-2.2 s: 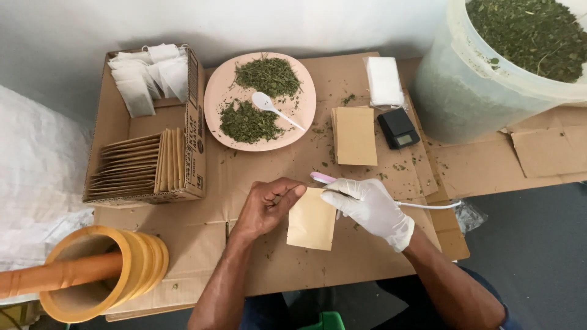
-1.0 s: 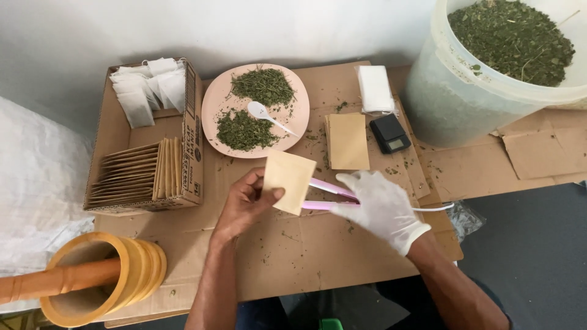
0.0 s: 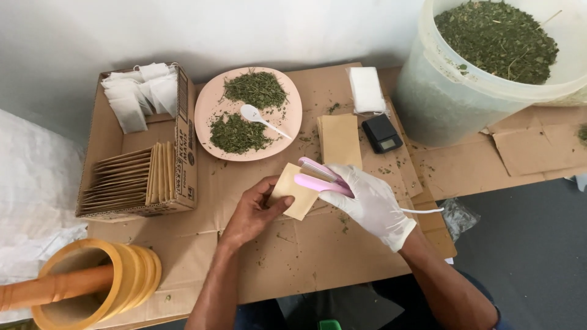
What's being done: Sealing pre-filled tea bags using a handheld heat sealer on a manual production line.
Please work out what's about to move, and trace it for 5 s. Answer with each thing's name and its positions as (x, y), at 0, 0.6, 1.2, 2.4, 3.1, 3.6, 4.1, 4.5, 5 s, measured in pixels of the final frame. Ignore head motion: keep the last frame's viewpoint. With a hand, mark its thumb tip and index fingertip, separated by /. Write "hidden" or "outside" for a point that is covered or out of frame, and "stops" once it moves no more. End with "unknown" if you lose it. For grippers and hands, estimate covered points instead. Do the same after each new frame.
brown paper tea sachet: (295, 192) (299, 193) (301, 193) (300, 209) (298, 220) (298, 220) (298, 217) (297, 214) (299, 204)
pink handheld heat sealer: (330, 181) (324, 182) (327, 180) (317, 191) (311, 194) (311, 195) (311, 190) (310, 188) (313, 185)
left hand: (291, 206)/(292, 184) (294, 207)/(297, 185) (294, 206)/(297, 185) (295, 201)/(294, 174) (295, 204)/(296, 184) (294, 203)/(295, 183) (294, 201)/(296, 181) (293, 204)/(291, 176) (283, 195)/(293, 193)
right hand: (325, 197)/(330, 168) (321, 195)/(325, 171) (323, 191)/(327, 170) (316, 200)/(314, 182) (315, 202)/(309, 184) (314, 201)/(309, 183) (314, 199)/(308, 180) (314, 197)/(307, 178) (317, 191)/(312, 174)

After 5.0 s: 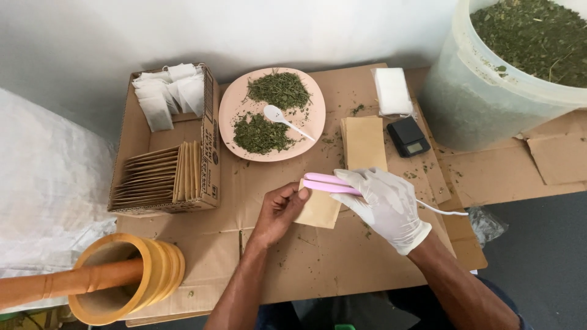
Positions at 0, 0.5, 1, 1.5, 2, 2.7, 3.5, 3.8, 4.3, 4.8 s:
right hand: (339, 190)/(334, 173) (342, 188)/(344, 172) (343, 192)/(347, 171) (340, 192)/(344, 173) (340, 192)/(343, 178) (342, 188)/(340, 189) (343, 189)/(342, 194) (340, 196)/(342, 177) stops

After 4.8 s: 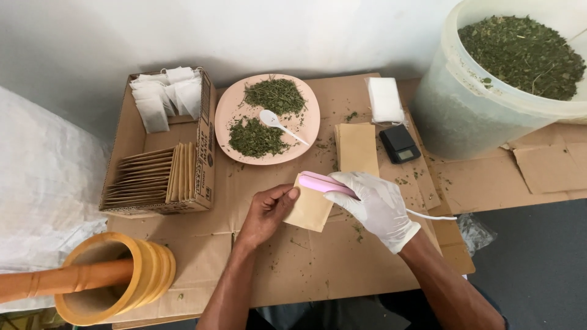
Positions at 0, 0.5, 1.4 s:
brown paper tea sachet: (310, 204) (308, 202) (264, 168)
left hand: (293, 195)/(305, 192) (291, 194)/(303, 189) (239, 170)/(250, 166)
right hand: (332, 197)/(334, 179) (329, 195)/(329, 174) (323, 208)/(325, 180)

